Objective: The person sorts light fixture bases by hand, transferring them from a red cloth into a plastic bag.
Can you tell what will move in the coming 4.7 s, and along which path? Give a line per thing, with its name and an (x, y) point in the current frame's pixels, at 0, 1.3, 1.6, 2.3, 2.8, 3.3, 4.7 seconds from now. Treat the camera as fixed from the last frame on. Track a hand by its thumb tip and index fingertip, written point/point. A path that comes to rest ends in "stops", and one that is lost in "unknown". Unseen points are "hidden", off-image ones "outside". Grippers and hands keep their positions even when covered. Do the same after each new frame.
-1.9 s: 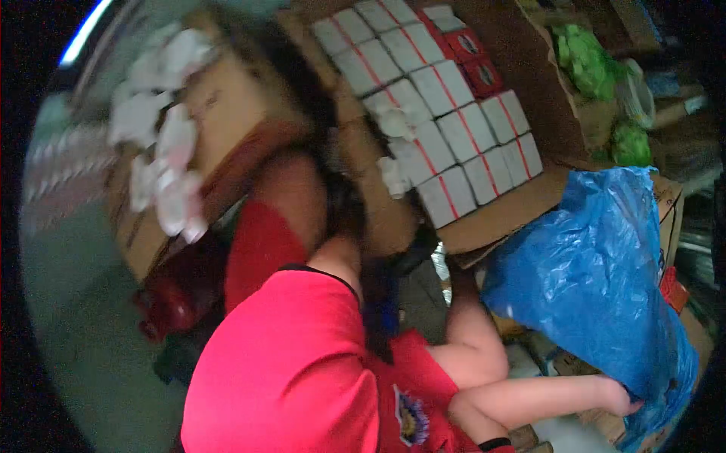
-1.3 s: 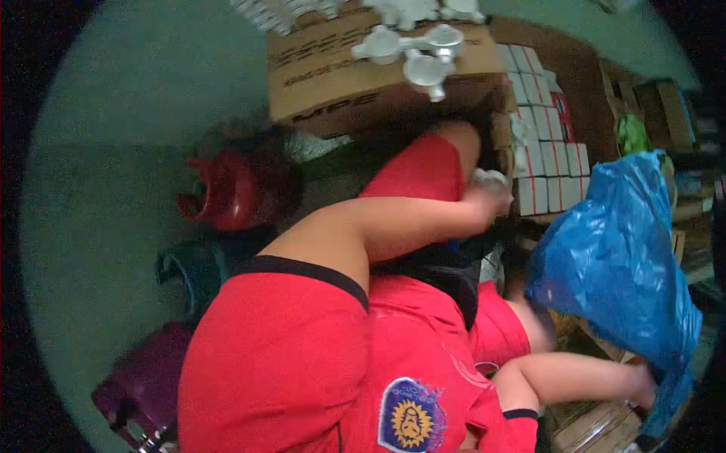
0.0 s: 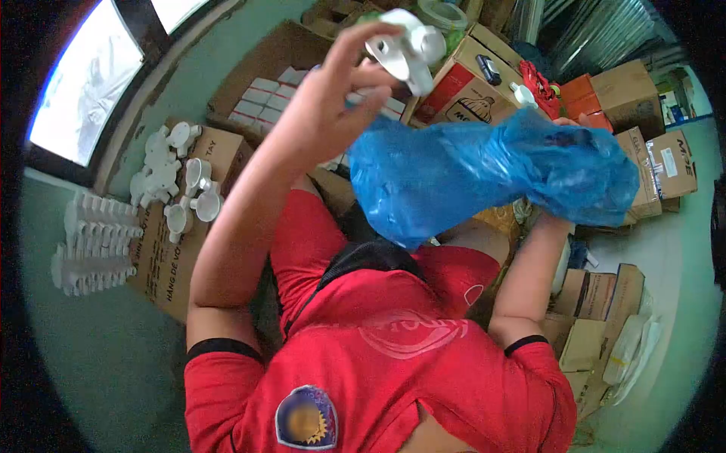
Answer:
blue plastic bag: (482, 172) (475, 179) (475, 181) (512, 214) (519, 176) (505, 151) (472, 170)
white round fixture base: (323, 155) (323, 155) (323, 155) (329, 164) (511, 107) (439, 177) hidden
white round fixture base: (303, 136) (303, 136) (303, 136) (303, 136) (303, 136) (303, 136) (349, 101)
left hand: (386, 93)/(385, 31) (384, 194)/(388, 183) (256, 159)/(254, 147) (327, 172)/(326, 160) (488, 117)/(494, 108) (427, 194)/(432, 179) (358, 108)/(348, 93)
right hand: (587, 131)/(563, 119) (610, 165)/(599, 152) (617, 170)/(613, 154) (645, 268)/(665, 236) (620, 173)/(642, 126) (612, 122)/(650, 115) (519, 233)/(532, 125)

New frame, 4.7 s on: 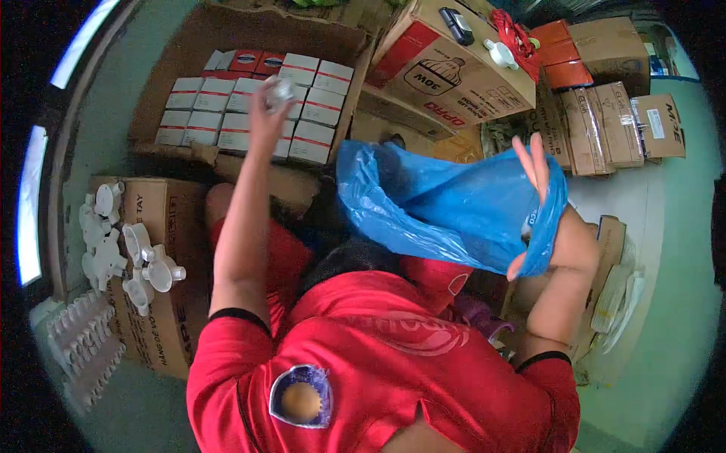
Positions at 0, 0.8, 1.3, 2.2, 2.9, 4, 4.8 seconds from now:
blue plastic bag: (454, 206) (420, 211) (419, 207) (397, 240) (418, 224) (397, 222) (387, 242)
white round fixture base: (137, 241) (137, 241) (137, 241) hidden (144, 228) hidden hidden
left hand: (293, 99)/(277, 83) (165, 266)/(149, 235) (173, 293)/(159, 288) (146, 235)/(131, 211) (153, 235)/(148, 234) (151, 286)/(128, 273) (117, 211)/(102, 189)
right hand: (511, 291)/(537, 136) (505, 242)/(567, 120) (503, 243)/(568, 111) (478, 259)/(555, 138) (484, 224)/(547, 135) (482, 205)/(529, 134) (481, 248)/(536, 172)

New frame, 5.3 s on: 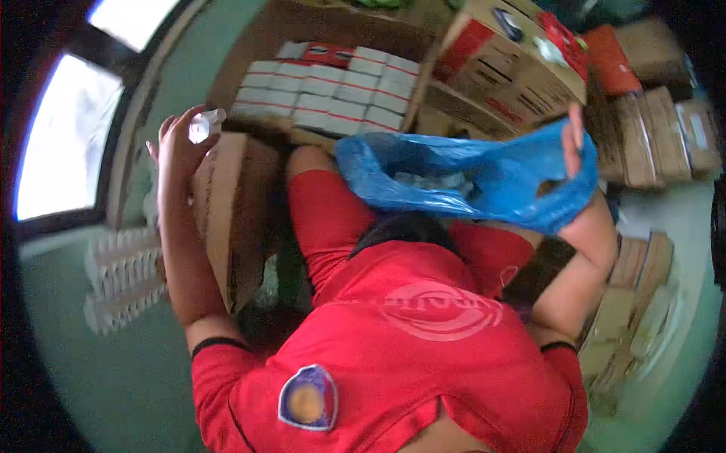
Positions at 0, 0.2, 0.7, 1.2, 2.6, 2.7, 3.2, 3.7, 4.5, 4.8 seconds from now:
blue plastic bag: (471, 176) (490, 183) (448, 187) (448, 188) (454, 189) (456, 190) (494, 183) (477, 194) (475, 192) (488, 188)
white round fixture base: (204, 126) (379, 147) hidden hidden hidden hidden hidden hidden hidden hidden
white round fixture base: (168, 202) (168, 202) (172, 194) (176, 186) (168, 195) (168, 194) (298, 161) hidden hidden hidden
white round fixture base: (164, 175) (164, 175) (164, 175) (164, 175) (164, 175) (164, 175) (164, 175) (164, 175) (168, 165) (187, 146)
left hand: (212, 138)/(202, 106) (383, 176)/(387, 119) (194, 183)/(173, 163) (186, 196)/(163, 180) (178, 205)/(160, 189) (177, 203)/(159, 189) (295, 178)/(290, 133) (252, 151)/(241, 130) (181, 173)/(158, 167) (206, 156)/(186, 147)
right hand: (538, 194)/(565, 121) (527, 194)/(553, 119) (535, 194)/(566, 127) (545, 214)/(594, 125) (533, 226)/(599, 142) (538, 228)/(599, 141) (538, 232)/(610, 149) (527, 242)/(578, 144) (531, 239)/(592, 142) (531, 237)/(592, 150)

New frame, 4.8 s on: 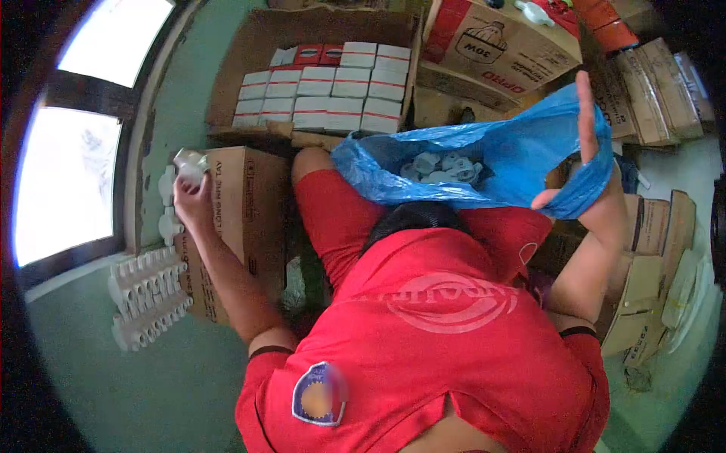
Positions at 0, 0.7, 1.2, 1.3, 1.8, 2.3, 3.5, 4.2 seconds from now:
blue plastic bag: (476, 161) (448, 167) (467, 167) (477, 161) (456, 169) (444, 172) hidden hidden
white round fixture base: (168, 185) (168, 185) (175, 170) (192, 151) hidden hidden hidden hidden
white round fixture base: hidden hidden hidden hidden (121, 337) (121, 337) (121, 337) (106, 344)
left hand: (210, 173)/(190, 167) (190, 169)/(173, 158) (185, 169)/(160, 172) (204, 154)/(185, 146) (333, 127)/(325, 107) (185, 214)/(162, 206) (179, 208)/(139, 194) (113, 339)/(99, 343)
right hand: (534, 208)/(582, 100) (529, 209)/(571, 91) (534, 214)/(583, 87) (534, 207)/(589, 85) (541, 209)/(583, 81) (548, 198)/(616, 107) unknown

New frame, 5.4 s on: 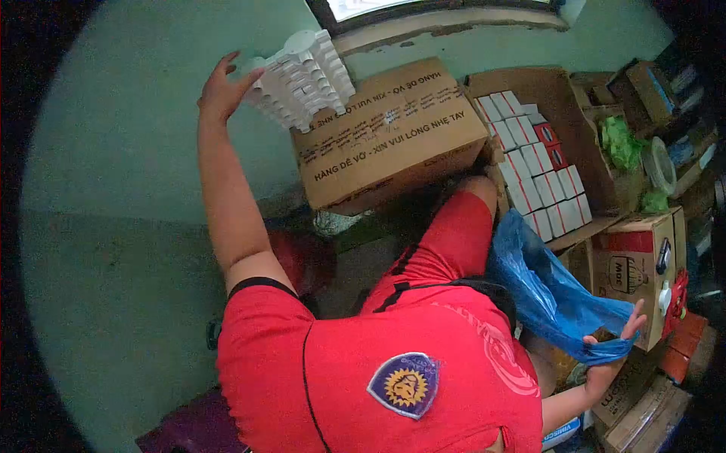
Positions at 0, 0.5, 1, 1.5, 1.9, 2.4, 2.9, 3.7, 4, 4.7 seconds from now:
blue plastic bag: (550, 294) (561, 292) (605, 336) (566, 313) (562, 303) (561, 304) (597, 331) (551, 314) (560, 310) (584, 345)
white round fixture base: (255, 70) (247, 66) (572, 291) hidden hidden hidden hidden hidden hidden hidden
white round fixture base: (301, 44) (301, 44) (301, 44) (301, 44) (301, 44) (303, 42) (574, 301) hidden hidden hidden
white round fixture base: hidden hidden hidden hidden hidden hidden hidden (258, 77) (248, 72) (562, 301)
left hand: (261, 73)/(232, 53) (255, 71)/(226, 53) (562, 305)/(601, 274) (309, 37)/(291, 20) (275, 82)/(256, 55) (315, 45)/(294, 29) (563, 319)/(600, 291) (266, 86)/(250, 64) (250, 82)/(233, 65) (549, 296)/(580, 283)
right hand: (584, 337)/(646, 310) (583, 340)/(645, 310) (564, 367)/(651, 334) (601, 357)/(669, 346) (593, 351)/(667, 331) (585, 357)/(659, 335) (565, 358)/(648, 320) (574, 359)/(651, 335) (578, 359)/(649, 331) (553, 372)/(638, 351)

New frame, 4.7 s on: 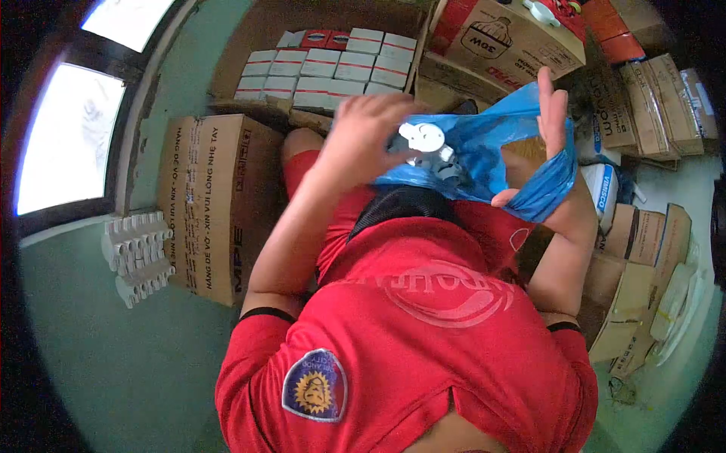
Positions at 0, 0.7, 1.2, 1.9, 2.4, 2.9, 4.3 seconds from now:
blue plastic bag: (482, 153) (422, 150) (404, 152) (414, 132) (417, 136) (403, 146) (420, 136)
white round fixture base: hidden hidden hidden (110, 317) (126, 284) (87, 254) hidden
left hand: (410, 151)/(418, 105) (102, 261)/(83, 266) (105, 232)/(86, 246) (132, 185)/(112, 191) (131, 283)/(113, 282) (102, 246)/(76, 232) (168, 140)/(152, 127)
right hand: (490, 212)/(554, 79) (499, 157)/(548, 50) (473, 159)/(504, 7) (498, 123)/outside (530, 91)/outside (490, 195)/outside (510, 89)/outside

